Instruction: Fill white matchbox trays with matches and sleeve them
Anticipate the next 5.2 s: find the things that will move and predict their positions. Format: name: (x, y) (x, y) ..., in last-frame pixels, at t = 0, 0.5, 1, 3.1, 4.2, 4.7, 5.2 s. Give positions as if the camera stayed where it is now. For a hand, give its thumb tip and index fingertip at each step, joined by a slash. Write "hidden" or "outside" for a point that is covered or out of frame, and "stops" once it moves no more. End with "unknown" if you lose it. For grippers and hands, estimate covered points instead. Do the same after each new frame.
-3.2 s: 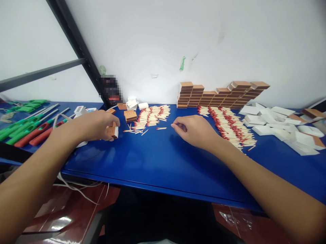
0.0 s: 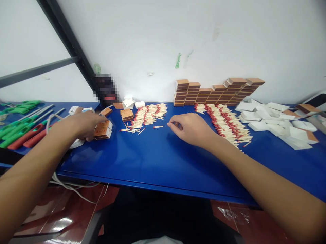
stack of brown matchboxes: (127, 115) (127, 115) hidden (108, 116) (106, 124) hidden hidden
left hand: (89, 135)/(107, 122) (110, 138)/(118, 112) unknown

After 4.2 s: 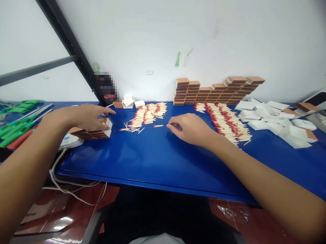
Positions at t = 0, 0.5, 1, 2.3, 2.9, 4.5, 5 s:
brown matchbox: hidden hidden (107, 108) (100, 119) (100, 119) hidden hidden

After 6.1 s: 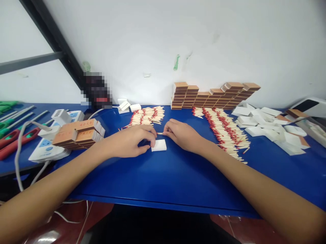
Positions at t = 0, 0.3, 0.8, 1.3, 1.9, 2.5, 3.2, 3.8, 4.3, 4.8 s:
white matchbox tray: (159, 145) (159, 145) (160, 147) (159, 145) (159, 145) (161, 148) (156, 138) (156, 138) (161, 155) (160, 150)
red-tipped match: (160, 134) (167, 131) (159, 142) (158, 145) (157, 147) (160, 151) (160, 151) hidden hidden hidden
red-tipped match: hidden hidden hidden hidden hidden (155, 123) (159, 131) (154, 139) hidden hidden
left hand: (148, 147)/(153, 151) (153, 150)/(158, 137) (153, 149)/(157, 140) (154, 149)/(153, 142) (154, 149)/(153, 142) (154, 154)/(154, 146) (151, 143)/(149, 137) (149, 144)/(148, 136) (153, 159)/(153, 151) (152, 154)/(153, 147)
right hand: (164, 133)/(166, 134) (172, 130)/(173, 132) (164, 141)/(167, 143) (164, 143)/(166, 147) (162, 141)/(163, 147) (161, 123)/(161, 125) (164, 125)/(166, 128) (160, 135)/(162, 139) (158, 124)/(157, 124) (160, 123)/(160, 125)

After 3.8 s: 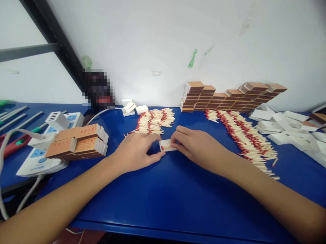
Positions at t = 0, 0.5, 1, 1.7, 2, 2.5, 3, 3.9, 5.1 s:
white matchbox tray: (168, 145) (176, 166) (174, 160) (171, 156) (171, 154) (171, 153) (171, 152) (167, 144) (170, 147)
red-tipped match: hidden hidden (166, 127) (172, 131) (174, 132) (175, 131) (173, 131) (167, 144) (170, 151)
left hand: (162, 152)/(159, 143) (168, 173)/(167, 162) (166, 167)/(166, 157) (165, 162)/(164, 153) (165, 160)/(164, 152) (164, 160)/(164, 151) (164, 158)/(163, 150) (161, 150)/(160, 141) (164, 154)/(162, 143)
right hand: (174, 143)/(175, 146) (169, 129)/(169, 129) (171, 128)/(171, 129) (178, 130)/(178, 132) (181, 132)/(181, 133) (183, 130)/(183, 132) (177, 132)/(179, 132) (173, 140)/(174, 143) (169, 126)/(168, 127)

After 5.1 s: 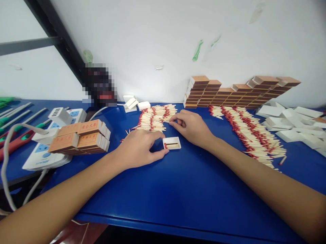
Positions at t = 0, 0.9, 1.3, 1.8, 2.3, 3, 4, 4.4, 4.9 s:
red-tipped match: hidden (180, 133) (179, 134) (175, 135) (170, 143) hidden hidden hidden hidden
red-tipped match: hidden (172, 129) (172, 129) (172, 129) (172, 129) (172, 129) (168, 145) hidden hidden
red-tipped match: hidden (178, 126) (178, 126) (178, 126) (178, 126) (178, 126) (180, 131) (181, 133) (182, 133)
right hand: (171, 122)/(170, 124) (184, 130)/(187, 133) (184, 131)/(187, 134) (181, 135)/(183, 138) (176, 139)/(178, 142) (176, 138)/(175, 140) (173, 143)/(173, 148) (185, 130)/(182, 130) (187, 130)/(190, 133)

